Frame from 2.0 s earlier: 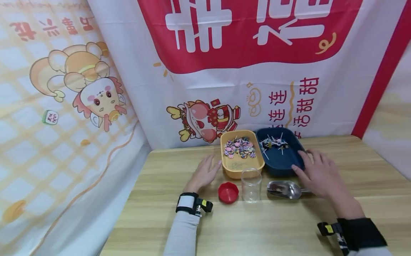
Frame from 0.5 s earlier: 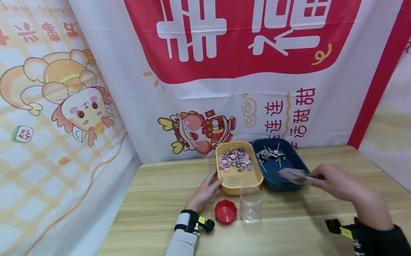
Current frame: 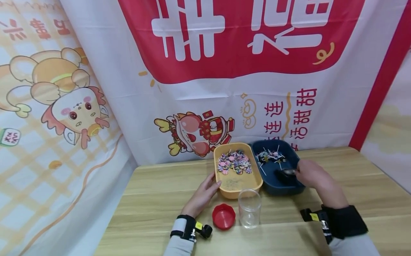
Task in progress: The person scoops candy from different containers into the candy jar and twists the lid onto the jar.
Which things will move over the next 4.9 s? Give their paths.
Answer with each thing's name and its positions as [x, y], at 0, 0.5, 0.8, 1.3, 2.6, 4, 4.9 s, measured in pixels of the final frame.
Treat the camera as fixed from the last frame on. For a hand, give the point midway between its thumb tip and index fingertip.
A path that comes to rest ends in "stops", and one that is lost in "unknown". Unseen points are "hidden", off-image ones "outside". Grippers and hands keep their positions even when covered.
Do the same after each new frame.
metal scoop: [286, 175] [281, 162] [279, 161] [277, 159] [270, 155] [280, 185] [282, 192]
right hand: [294, 175] [287, 166] [284, 167] [281, 169] [275, 165] [294, 185] [297, 191]

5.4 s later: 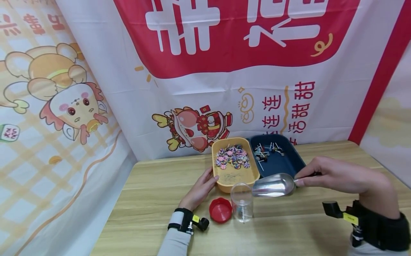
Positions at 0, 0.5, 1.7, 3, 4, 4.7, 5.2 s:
metal scoop: [277, 185] [281, 182] [276, 165] [266, 154] [270, 144] [269, 154] [271, 179]
right hand: [292, 184] [295, 181] [283, 166] [273, 166] [278, 152] [282, 159] [283, 178]

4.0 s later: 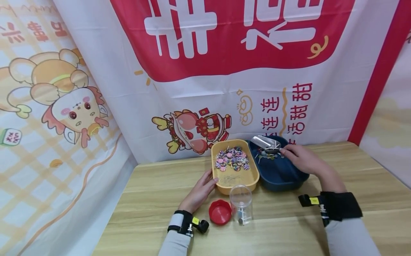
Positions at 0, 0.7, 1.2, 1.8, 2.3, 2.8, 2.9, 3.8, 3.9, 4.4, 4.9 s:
metal scoop: [269, 145] [267, 156] [270, 180] [272, 186] [273, 186] [275, 180] [278, 176] [278, 160] [277, 158] [273, 155] [270, 153]
right hand: [277, 153] [280, 160] [281, 179] [283, 186] [284, 186] [286, 181] [289, 177] [284, 165] [282, 165] [277, 165] [276, 168]

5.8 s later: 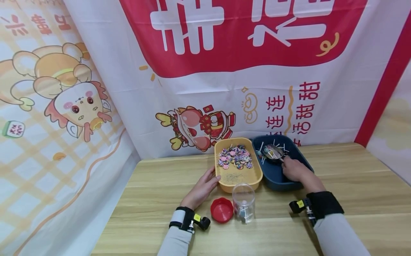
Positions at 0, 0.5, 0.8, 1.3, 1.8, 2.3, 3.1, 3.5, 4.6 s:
metal scoop: [274, 153] [281, 142] [280, 140] [279, 149] [282, 173] [278, 184] [278, 188] stops
right hand: [281, 164] [287, 155] [288, 150] [291, 156] [297, 173] [291, 183] [291, 187] [290, 187] [293, 186]

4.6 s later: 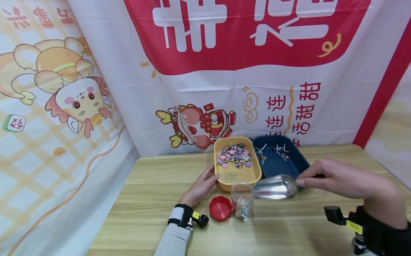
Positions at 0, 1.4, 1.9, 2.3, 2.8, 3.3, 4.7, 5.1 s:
metal scoop: [279, 187] hidden [288, 162] [284, 156] [278, 155] [280, 144] [273, 174] [275, 182]

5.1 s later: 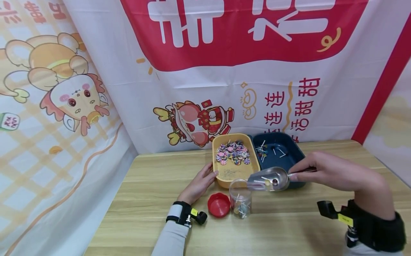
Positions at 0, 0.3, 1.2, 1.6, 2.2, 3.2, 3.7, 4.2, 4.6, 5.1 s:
metal scoop: [272, 179] [272, 180] [294, 167] [289, 163] [282, 152] [275, 148] [269, 139] [268, 163] [270, 176] [269, 181]
right hand: [284, 178] [284, 179] [303, 169] [298, 165] [286, 164] [279, 158] [278, 147] [282, 166] [282, 175] [281, 181]

